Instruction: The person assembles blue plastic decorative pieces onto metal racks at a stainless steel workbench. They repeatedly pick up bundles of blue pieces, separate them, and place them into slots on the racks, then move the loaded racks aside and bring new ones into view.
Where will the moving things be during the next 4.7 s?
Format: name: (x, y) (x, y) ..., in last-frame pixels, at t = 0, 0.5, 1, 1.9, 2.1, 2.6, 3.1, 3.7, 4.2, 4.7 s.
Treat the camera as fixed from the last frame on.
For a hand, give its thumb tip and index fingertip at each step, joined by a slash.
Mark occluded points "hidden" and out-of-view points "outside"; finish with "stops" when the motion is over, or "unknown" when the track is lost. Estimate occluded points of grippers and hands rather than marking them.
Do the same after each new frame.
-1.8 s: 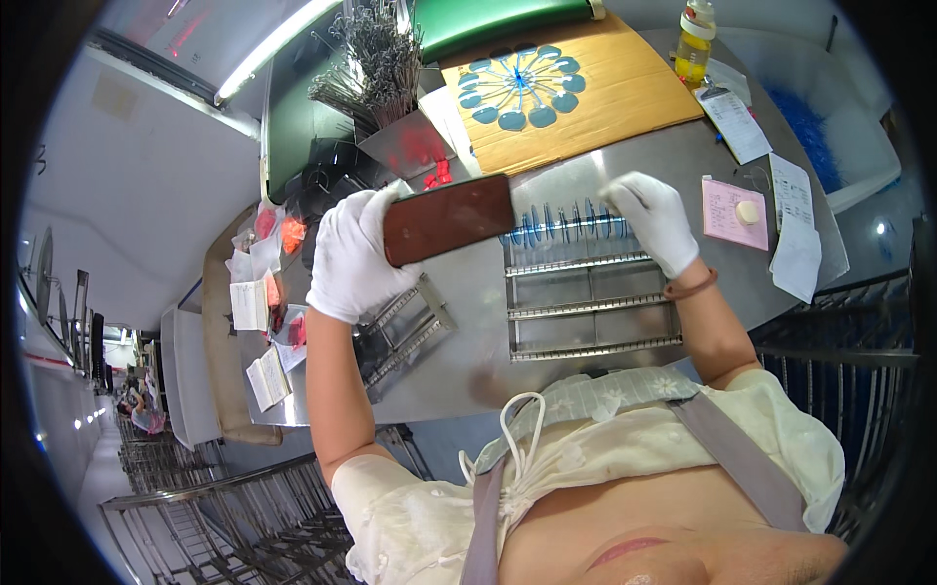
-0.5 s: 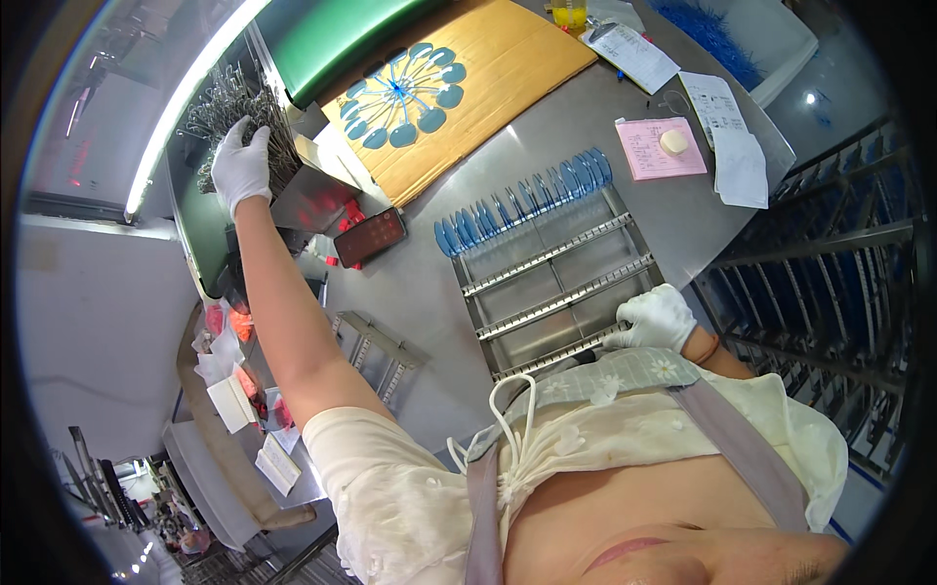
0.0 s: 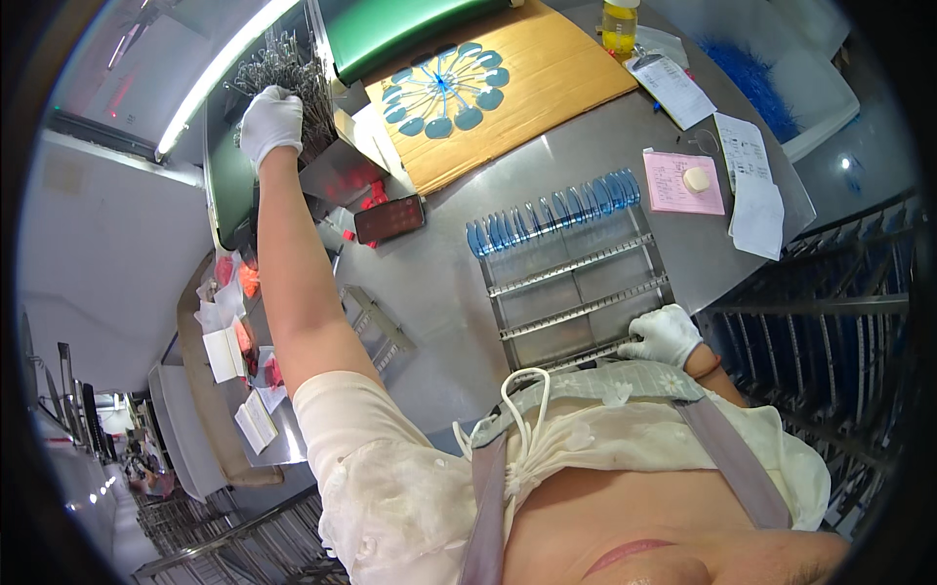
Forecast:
metal rack with blue lenses: (571, 271) (571, 271) (571, 271) (571, 271) (571, 271) (588, 281) (560, 289) stops
metal rack with dark visor lenses: (373, 333) (373, 333) (373, 333) (373, 333) (373, 333) (373, 333) (373, 333) (319, 388) (333, 402) (293, 462)
thin hooked metal rod: hidden (148, 267) (383, 260) (449, 257) (433, 259) (527, 231) hidden hidden hidden hidden
bunch of dark curved visor lenses: hidden (297, 277) (297, 277) (297, 277) (297, 277) (297, 277) (297, 277) (279, 321) (215, 368) (197, 427)
left hand: (289, 98)/(283, 94) (153, 254)/(156, 241) (403, 255)/(394, 251) (438, 261)/(443, 257) (409, 264)/(411, 258) (493, 269)/(467, 249) (504, 294)/(489, 271) (301, 329)/(285, 290) (209, 342)/(210, 304) (228, 439)/(188, 448)
right hand: (621, 353)/(643, 340) (618, 330)/(623, 317) (490, 244)/(463, 211) (532, 222)/(502, 183) (563, 220)/(537, 182) (574, 186)/(581, 170) (547, 187)/(562, 167) (388, 399)/(404, 386) (391, 408)/(397, 397) (274, 317)/(275, 263)

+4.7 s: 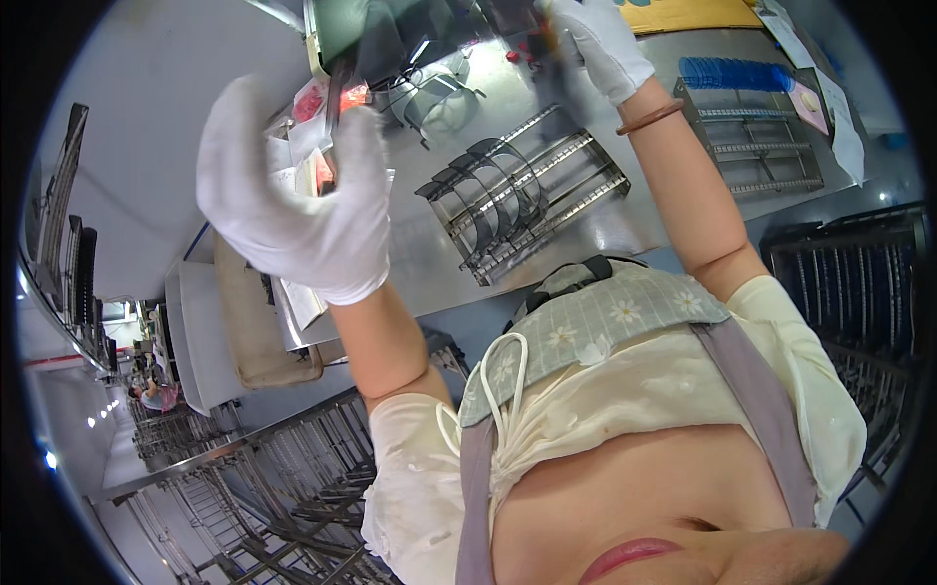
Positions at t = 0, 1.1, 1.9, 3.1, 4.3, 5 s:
bunch of dark curved visor lenses: (340, 95) (327, 212) (426, 237) (494, 268) (555, 154) hidden
dark curved visor lens: (542, 37) (525, 149) hidden (518, 131) (518, 131) hidden
left hand: (424, 108)/(379, 30) (357, 168)/(302, 160) (495, 187)/(488, 144) (480, 257)/(493, 221) (319, 268)/(313, 256) outside
right hand: (526, 19)/outside (543, 146)/(548, 150) (531, 157)/(500, 106) (550, 203)/(469, 147) (533, 124)/(528, 74) (518, 178)/(503, 133)

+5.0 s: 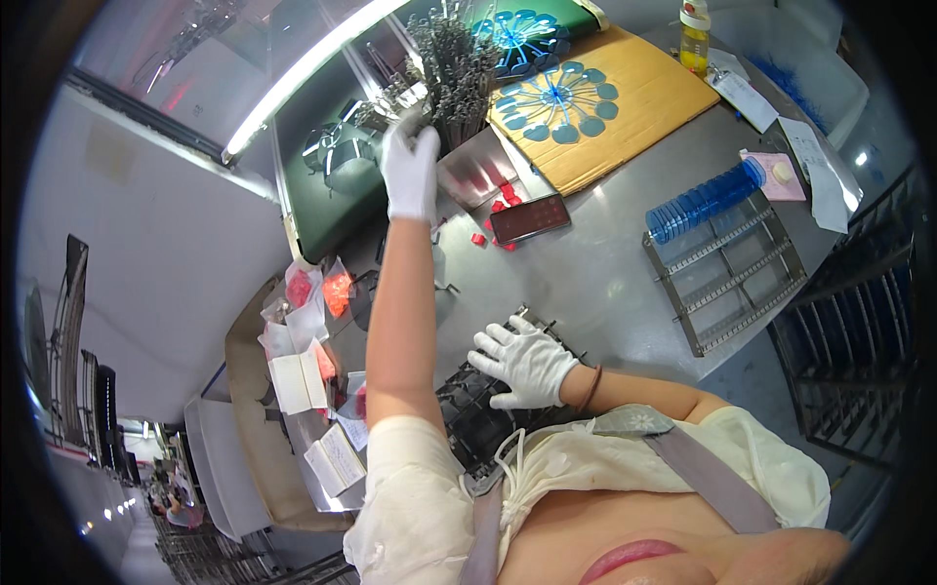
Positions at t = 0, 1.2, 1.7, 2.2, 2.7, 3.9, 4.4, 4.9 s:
metal rack with dark visor lenses: (505, 395) (480, 428) (488, 417) stops
thin hooked metal rod: (417, 114) (377, 441) (374, 431) (367, 438) (373, 436) (390, 426) (415, 409) (430, 392)
left hand: (425, 133)/(410, 116) (371, 449)/(366, 448) (359, 437)/(351, 434) (358, 442)/(351, 441) (359, 442)/(354, 441) (362, 436)/(356, 433) (395, 424)/(391, 423) (419, 397)/(416, 398)
right hand: (498, 398)/(478, 353) (485, 383)/(462, 345) (431, 397)/(443, 361) (430, 398)/(444, 361) (430, 398)/(447, 363) (433, 392)/(443, 358) (435, 389)/(447, 358) (431, 396)/(449, 362)

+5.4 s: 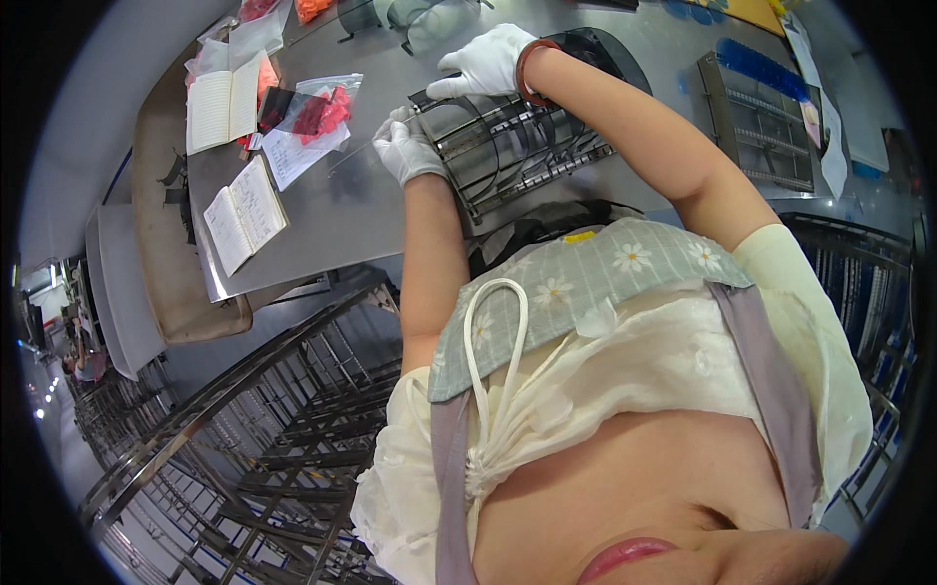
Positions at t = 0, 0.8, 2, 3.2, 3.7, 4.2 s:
metal rack with dark visor lenses: (524, 129) (525, 126) (593, 98) (555, 110) stops
thin hooked metal rod: (407, 120) (443, 87) (428, 97) (391, 121) (403, 107) (402, 106)
left hand: (385, 123)/(378, 125) (385, 109)/(398, 119) (396, 119)/(406, 112) (322, 137)/(332, 145) (330, 139)/(337, 147) (337, 126)/(348, 125)
right hand: (432, 95)/(452, 68) (504, 60)/(524, 47) (545, 31)/(560, 49) (506, 67)/(508, 77) (523, 56)/(534, 60) (526, 63)/(515, 63)

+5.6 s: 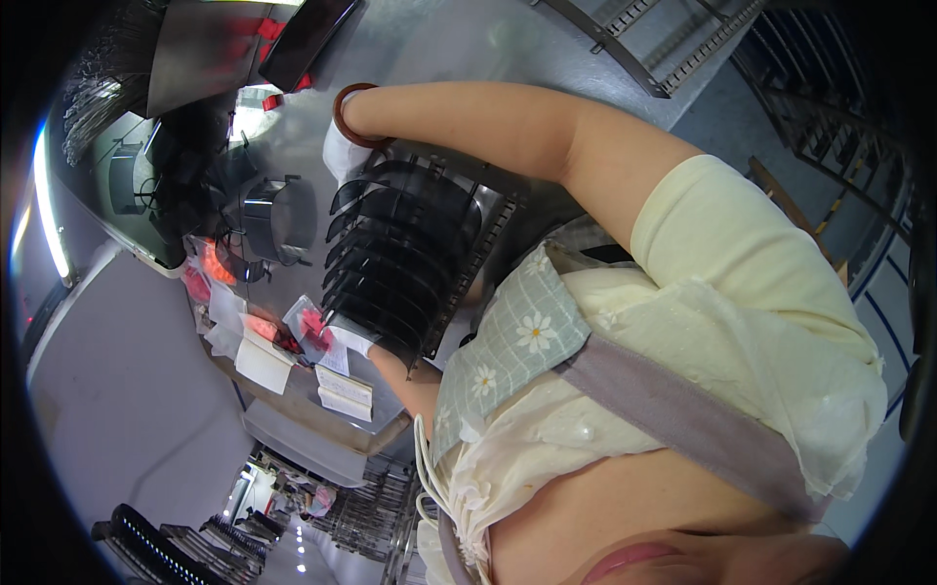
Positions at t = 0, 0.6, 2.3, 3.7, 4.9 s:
metal rack with dark visor lenses: (407, 260) (398, 257) (356, 228) (356, 228) (380, 257)
left hand: (331, 309)/(330, 297) (365, 284)/(341, 278) (90, 111)/(99, 77) unknown
right hand: (354, 177)/(360, 164) (325, 165)/(342, 135) unknown

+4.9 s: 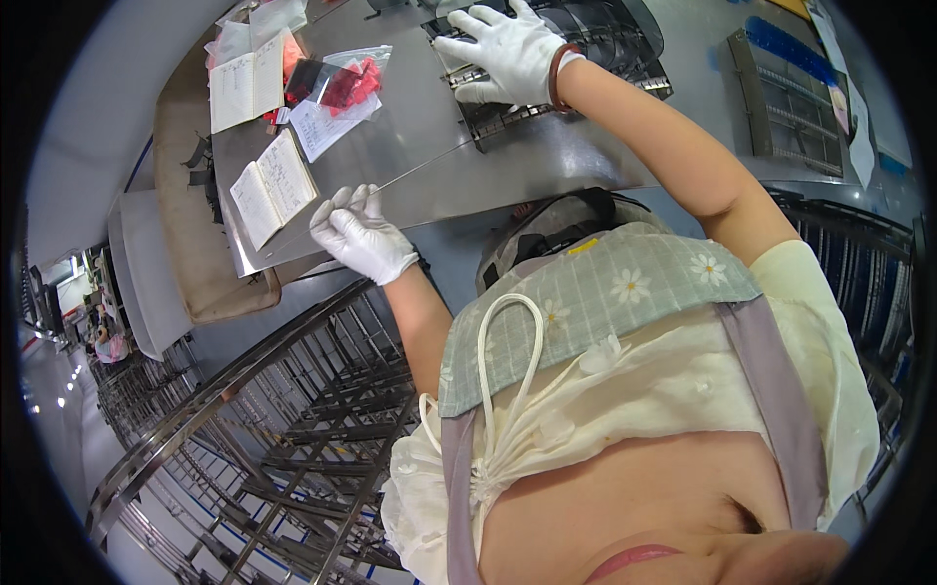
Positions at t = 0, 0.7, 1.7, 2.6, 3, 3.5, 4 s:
metal rack with dark visor lenses: (549, 61) (555, 67) (547, 65) (533, 58) (537, 80) (493, 84) (491, 52)
thin hooked metal rod: (403, 174) (434, 156) (437, 158) (533, 112) hidden hidden hidden
left hand: (329, 211)/(322, 204) (357, 189)/(357, 185) (370, 165)/(385, 182) (467, 145)/(456, 158) (481, 164)/(455, 134) (437, 188)/(439, 153) (441, 143)/(448, 123)
right hand: (467, 91)/(451, 41) (465, 95)/(449, 40) (565, 27)/outside (645, 101)/(645, 93) outside outside (588, 11)/outside

